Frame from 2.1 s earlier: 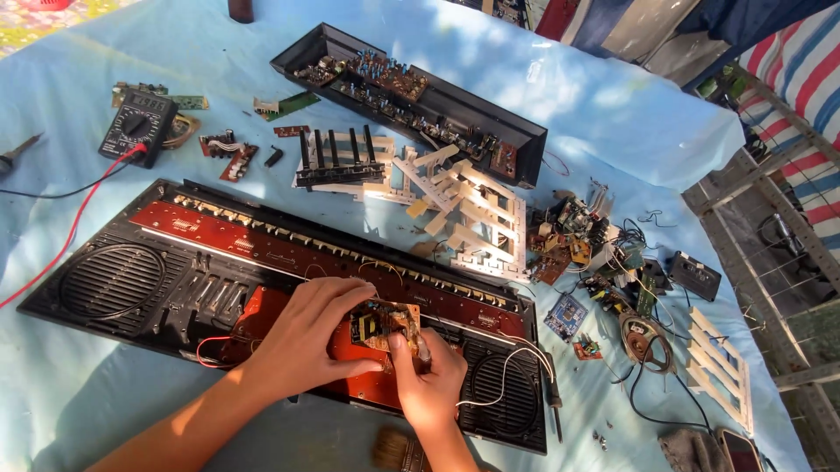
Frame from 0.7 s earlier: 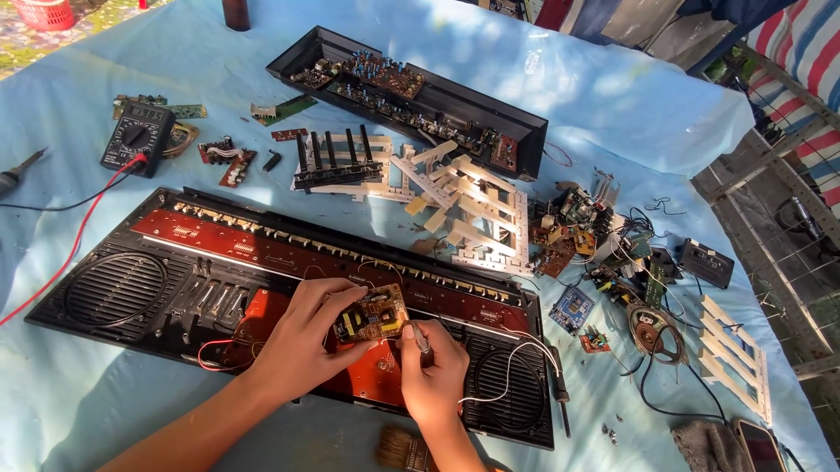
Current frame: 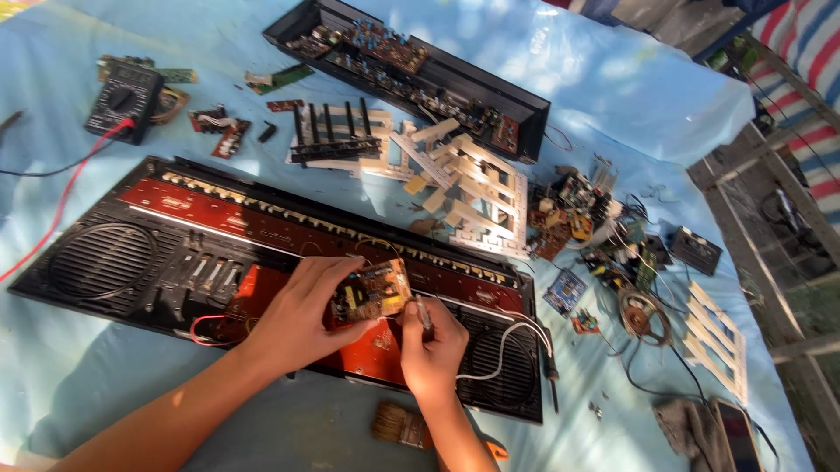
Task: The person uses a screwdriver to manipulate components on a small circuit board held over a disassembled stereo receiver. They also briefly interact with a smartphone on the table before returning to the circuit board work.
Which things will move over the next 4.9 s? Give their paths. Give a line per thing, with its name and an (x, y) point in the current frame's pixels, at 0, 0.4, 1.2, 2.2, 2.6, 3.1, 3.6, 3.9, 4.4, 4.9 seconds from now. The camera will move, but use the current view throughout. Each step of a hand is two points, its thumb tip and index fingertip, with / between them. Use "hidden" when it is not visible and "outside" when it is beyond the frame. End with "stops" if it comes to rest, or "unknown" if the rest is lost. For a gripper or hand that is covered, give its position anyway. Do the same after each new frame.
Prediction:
small green and brown circuit board: (370, 292) (371, 288) (333, 259) (315, 307) (290, 310) (282, 310) (284, 308) (278, 308) stops
clear-handled tester screwdriver: (423, 315) (420, 315) (441, 282) (336, 341) (312, 339) (306, 335) (308, 333) (302, 333) stops
left hand: (369, 324)/(363, 262) (365, 322)/(363, 260) (344, 300)/(332, 249) (310, 319)/(337, 287) (282, 326)/(314, 285) (277, 335)/(308, 281) (277, 338)/(309, 279) (266, 344)/(304, 279) (281, 309)/(301, 275) (273, 328)/(301, 275)
right hand: (415, 306)/(403, 322) (422, 315)/(413, 311) (435, 302)/(441, 287) (702, 437)/(761, 453) (715, 439)/(781, 470) (719, 443)/outside (705, 437)/(754, 454) (703, 439)/(780, 469) (710, 441)/outside (713, 442)/outside

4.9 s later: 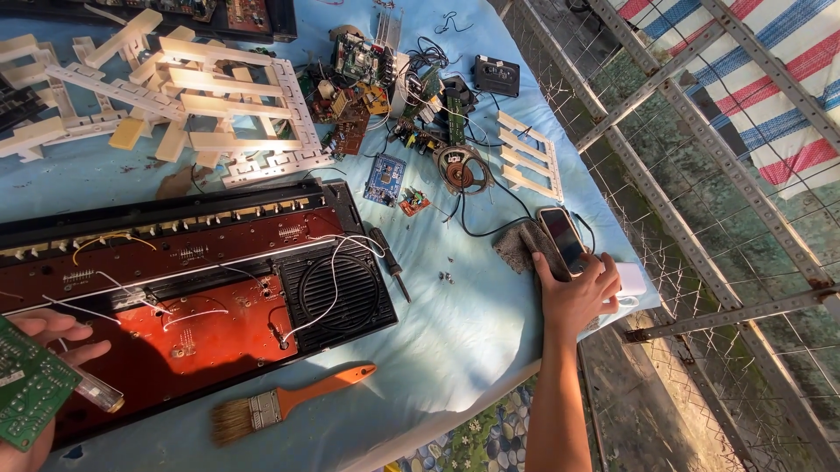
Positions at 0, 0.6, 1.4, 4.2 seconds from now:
small green and brown circuit board: (22, 384) (22, 386) (20, 385) (3, 369)
clear-handled tester screwdriver: (88, 384) (88, 386) (85, 383) (62, 424)
left hand: (34, 411)/(41, 323) (25, 367)/(44, 323) (35, 375)/(35, 319) outside/(64, 326)
right hand: (537, 254)/(583, 261) (528, 258)/(571, 244) (538, 254)/(572, 264) (504, 220)/(504, 218)

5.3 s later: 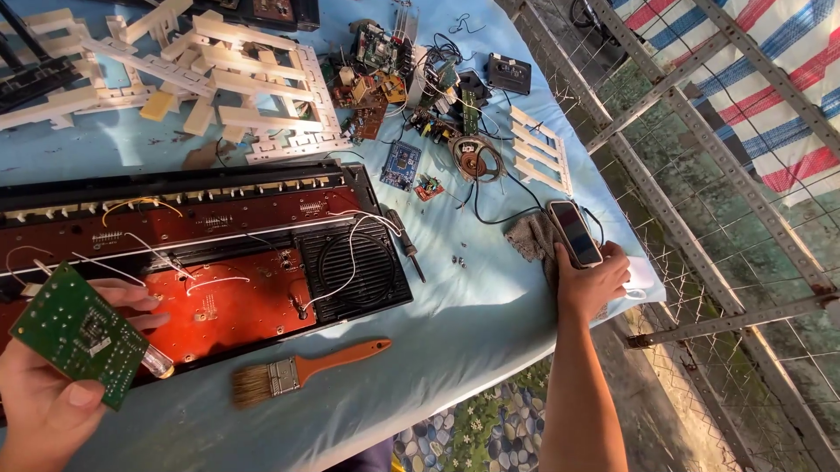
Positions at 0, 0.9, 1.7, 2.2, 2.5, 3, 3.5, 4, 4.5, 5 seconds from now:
small green and brown circuit board: (81, 336) (91, 342) (78, 342) (79, 344) (82, 339) (77, 352) (77, 347) (77, 346) (75, 348) (84, 348)
clear-handled tester screwdriver: (148, 355) (159, 362) (150, 359) (147, 364) (134, 375) (146, 373) stops
left hand: (96, 377)/(125, 295) (100, 385)/(129, 300) (96, 379)/(123, 299) (95, 384)/(120, 303) (97, 395)/(88, 298) (86, 404)/(118, 309) (93, 392)/(123, 306) (92, 395)/(121, 305) (87, 399)/(119, 306) (89, 403)/(116, 306)
right hand: (559, 248)/(608, 251) (556, 246)/(580, 238) (554, 246)/(599, 249) (554, 248)/(597, 253) (558, 248)/(600, 253) (559, 249)/(593, 258) (558, 249)/(584, 258) (559, 249)/(583, 256) (558, 249)/(585, 253) (558, 236)/(586, 237)

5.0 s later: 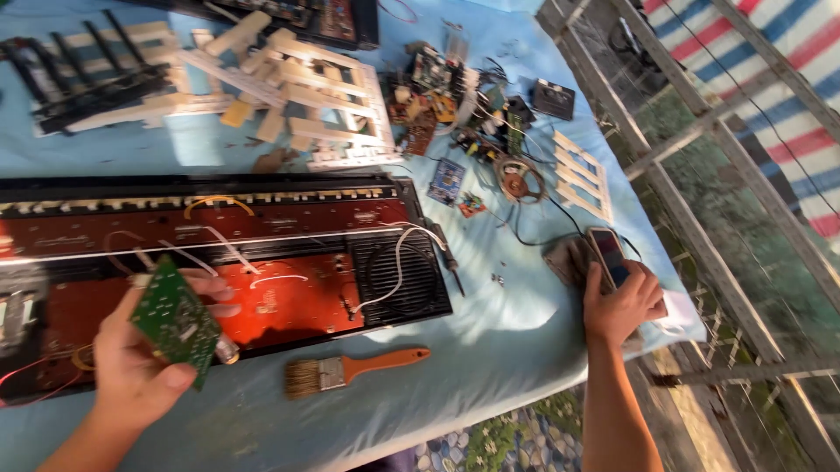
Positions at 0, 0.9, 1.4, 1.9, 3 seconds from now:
small green and brown circuit board: (175, 321) (194, 355) (184, 276) (147, 268) (145, 304)
clear-handled tester screwdriver: (224, 347) (271, 278) (295, 243) (284, 223) (204, 310)
left hand: (180, 370)/(198, 287) (240, 382)/(209, 271) (213, 305)/(156, 240) (175, 297)/(168, 247) (149, 340)/(173, 277)
right hand: (595, 259)/(623, 263) (235, 321)/(226, 300) (312, 263)/(324, 246) (298, 257)/(296, 224) (227, 319)/(215, 304)

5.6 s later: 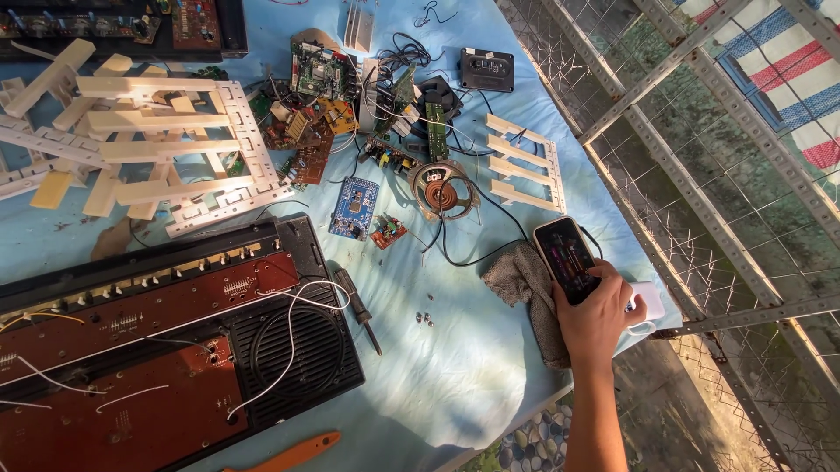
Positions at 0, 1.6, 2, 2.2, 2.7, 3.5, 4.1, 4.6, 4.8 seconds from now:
clear-handled tester screwdriver: hidden outside outside outside (79, 414) (75, 396) (44, 409) (63, 392) (44, 403)
right hand: (559, 288)/(594, 276) outside/(122, 431) outside (46, 384)/(49, 330) (116, 433)/(121, 410) (103, 423)/(119, 398) (60, 429)/(64, 398) (77, 413)/(82, 384) (59, 424)/(61, 394)

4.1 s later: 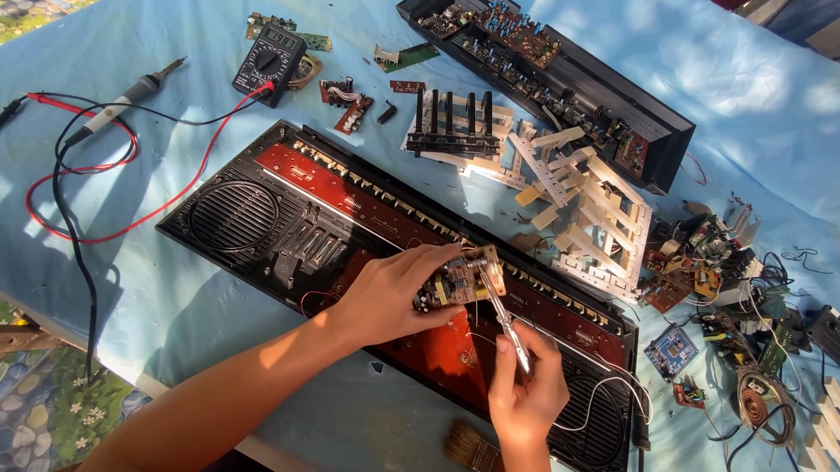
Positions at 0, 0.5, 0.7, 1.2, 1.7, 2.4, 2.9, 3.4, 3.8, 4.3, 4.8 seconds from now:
small green and brown circuit board: (459, 278) (464, 286) (462, 285) (463, 286) (464, 287) (456, 280) (456, 274) (456, 290) (448, 263) stops
clear-handled tester screwdriver: (507, 324) (499, 318) (499, 318) (497, 317) (498, 320) (495, 312) (486, 317) (506, 306) (522, 307) (519, 313) (519, 320)
left hand: (460, 310)/(459, 249) (465, 309)/(464, 253) (460, 311)/(462, 249) (463, 313)/(463, 251) (461, 316)/(463, 254) (454, 310)/(457, 245) (456, 307)/(458, 238) (457, 315)/(464, 254) (452, 292)/(443, 227) stops
right hand: (505, 342)/(521, 328) (499, 337)/(508, 323) (499, 337)/(507, 321) (496, 335)/(505, 321) (494, 335)/(502, 322) (499, 338)/(503, 308) (489, 343)/(496, 306) (525, 339)/(524, 310) (541, 344)/(542, 318) (532, 338)/(537, 320) (533, 342)/(535, 325)

